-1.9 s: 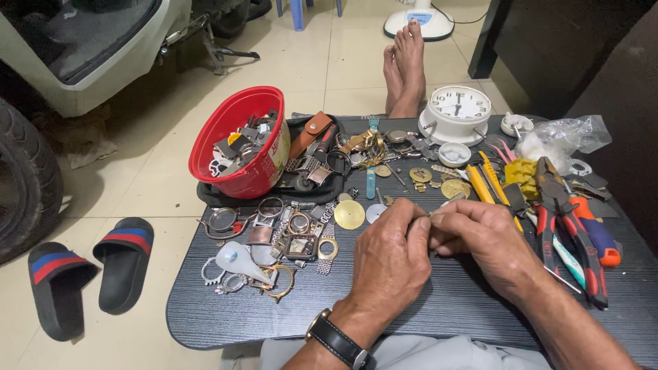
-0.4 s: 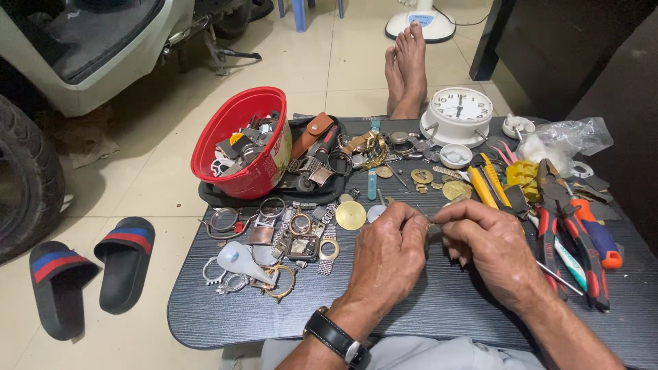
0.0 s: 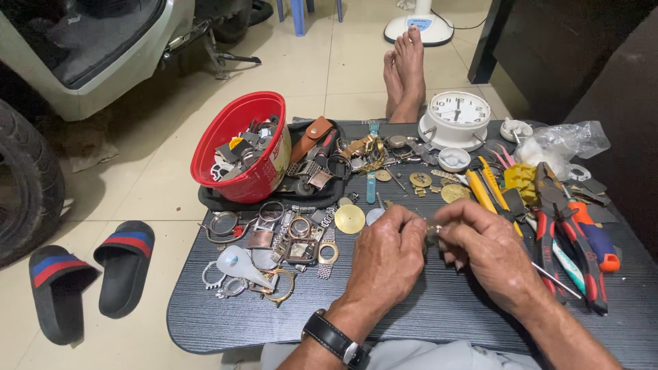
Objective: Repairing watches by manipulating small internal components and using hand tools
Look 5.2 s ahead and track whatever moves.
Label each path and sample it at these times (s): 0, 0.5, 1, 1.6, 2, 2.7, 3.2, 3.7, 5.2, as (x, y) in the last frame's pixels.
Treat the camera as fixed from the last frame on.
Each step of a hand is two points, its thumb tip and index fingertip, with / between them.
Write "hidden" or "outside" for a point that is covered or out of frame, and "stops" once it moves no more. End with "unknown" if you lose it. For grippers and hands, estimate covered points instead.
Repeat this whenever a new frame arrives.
right hand: (450, 232)/(433, 225) (449, 222)/(436, 209) (446, 220)/(437, 212) (445, 227)/(436, 210) (452, 213)/(447, 204) (448, 230)/(438, 216) (444, 230)/(437, 218) (446, 225)/(436, 213) (443, 233)/(433, 221)

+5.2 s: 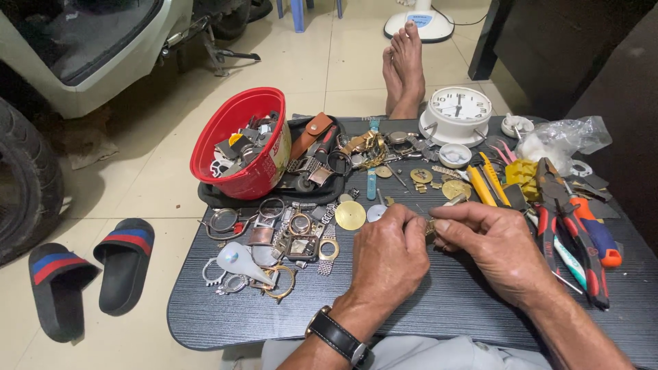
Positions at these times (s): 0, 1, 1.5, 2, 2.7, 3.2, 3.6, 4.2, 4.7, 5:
red and black pliers: (563, 217) (563, 217) (563, 217) (563, 217) (563, 217) (556, 206) (579, 196) (462, 256) (448, 242) (442, 236)
left hand: (418, 222)/(415, 232) (419, 225)/(417, 235) (417, 229)/(418, 240) (414, 222)/(416, 231) (408, 214)/(411, 223) (412, 215)/(411, 219) (413, 216)/(412, 217) (393, 197)/(393, 199) (391, 190)/(391, 194) (382, 186)/(385, 191)
right hand: (443, 230)/(433, 218) (446, 237)/(434, 228) (444, 241)/(433, 231) (447, 231)/(437, 222) (488, 228)/(484, 211) (529, 233)/(585, 198) (555, 208)/(593, 177) (459, 243)/(443, 233) (440, 251)/(444, 257) (439, 249)/(438, 244)

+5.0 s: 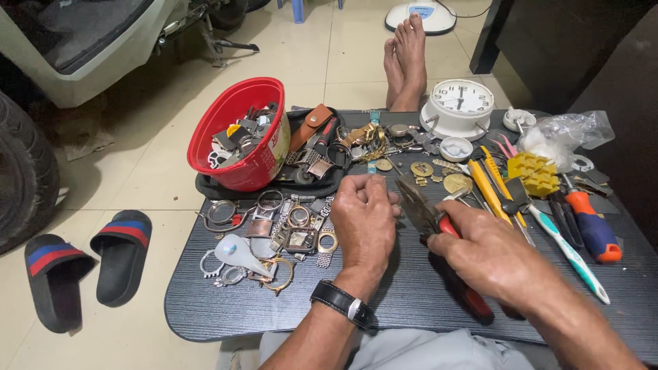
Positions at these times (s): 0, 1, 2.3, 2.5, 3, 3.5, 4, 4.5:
red and black pliers: (440, 228) (430, 224) (432, 232) (432, 231) (421, 232) (418, 232) (426, 231) (432, 229)
left hand: (380, 179)/(382, 184) (376, 178)/(379, 184) (383, 179)/(386, 186) (388, 181)/(395, 193) (380, 179)/(388, 194) (377, 178)/(387, 194) (383, 182)/(393, 185) (388, 186)/(391, 184)
right hand: (437, 242)/(436, 237) (437, 242)/(423, 220) (417, 239)/(419, 213) (412, 240)/(413, 214) (410, 240)/(397, 233) (406, 245)/(394, 238) (412, 240)/(407, 241) (421, 240)/(422, 216)

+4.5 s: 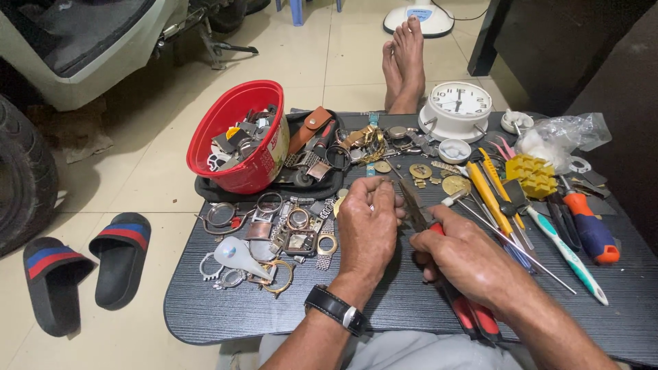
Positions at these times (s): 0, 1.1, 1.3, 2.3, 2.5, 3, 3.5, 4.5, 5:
red and black pliers: (432, 232) (499, 201) (484, 181) (519, 203) stops
gold metal-band watch: (398, 200) hidden hidden hidden hidden (418, 214) (426, 215) (430, 220) (432, 222)
small gold band link: hidden (428, 225) (428, 225) (428, 225) (428, 225) (430, 214) (435, 205) hidden hidden
left hand: (388, 189)/(392, 187) (400, 190)/(406, 186) (402, 191)/(407, 189) (400, 190)/(406, 189) (401, 195)/(410, 191) (409, 202)/(415, 196) (411, 209)/(416, 205) (418, 216)/(426, 210) (419, 219)/(427, 211)
right hand: (421, 243)/(423, 219) (491, 212)/(515, 172) (489, 185)/(494, 179) (448, 223)/(446, 217) (435, 236)/(439, 221) (436, 223)/(436, 212) (444, 211)/(436, 196) (438, 211)/(445, 193) (435, 214)/(449, 192)

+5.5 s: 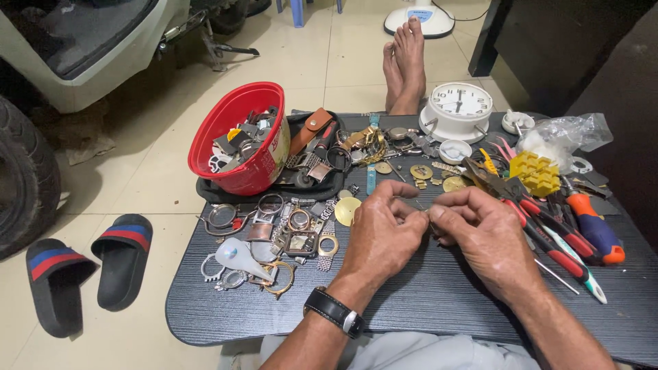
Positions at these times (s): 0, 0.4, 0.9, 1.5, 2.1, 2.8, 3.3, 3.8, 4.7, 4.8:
red and black pliers: (521, 205) (521, 205) (521, 205) (521, 205) (521, 205) (516, 202) (522, 178) (526, 188) stops
small watchmaker's hammer: (553, 274) (553, 274) (553, 274) (553, 274) (553, 274) (553, 274) (553, 274) (483, 213) (454, 237) (447, 239)
gold metal-band watch: (428, 217) (427, 211) (418, 223) (417, 226) (414, 209) (412, 204) (413, 206) (413, 206) (397, 203) (397, 202)
left hand: (419, 219)/(418, 198) (422, 215)/(413, 197) (418, 212)/(415, 204) (414, 212)/(405, 196) (402, 203)/(389, 186) (402, 198)/(406, 187) (404, 200)/(409, 189) (403, 200)/(409, 190) (389, 185)/(386, 172) (388, 185)/(387, 170)
right hand: (433, 213)/(436, 203) (434, 233)/(426, 205) (426, 236)/(419, 203) (428, 233)/(422, 210) (465, 215)/(469, 207) (505, 225)/(535, 189) (513, 191)/(534, 162) (484, 230)/(504, 228) (449, 218)/(437, 223) (443, 221)/(434, 227)

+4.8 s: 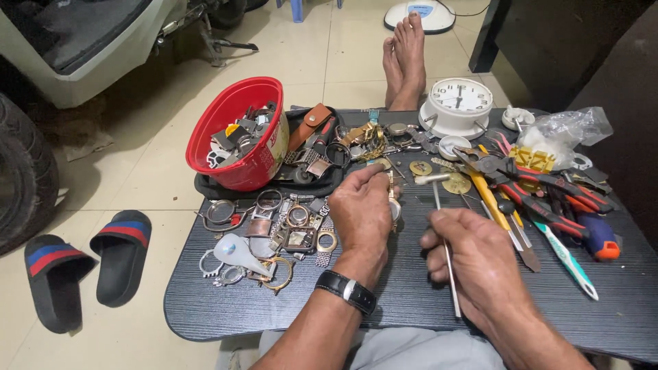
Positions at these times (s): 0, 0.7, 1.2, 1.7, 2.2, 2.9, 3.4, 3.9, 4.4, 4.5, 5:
small watchmaker's hammer: (445, 236) (445, 233) (433, 233) (451, 201) (450, 208) (442, 247) (454, 241) (438, 239) (429, 241) (446, 238) (427, 244)
gold metal-band watch: (394, 198) (394, 199) (393, 198) (408, 208) (408, 205) (398, 198) stops
left hand: (385, 181)/(384, 166) (385, 183)/(383, 169) (384, 181)/(384, 170) (396, 193)/(401, 182) (394, 193)/(399, 182) (389, 186)/(391, 176) (386, 186)/(387, 175) stops
right hand: (440, 217)/(431, 223) (442, 212)/(431, 211) (426, 215)/(415, 220) (435, 177)/(429, 183) (429, 176)/(426, 187) (435, 227)/(422, 224) (452, 218)/(433, 221) (430, 218)/(415, 219) (420, 216)/(405, 231) (440, 216)/(426, 218) (416, 218)/(402, 234)

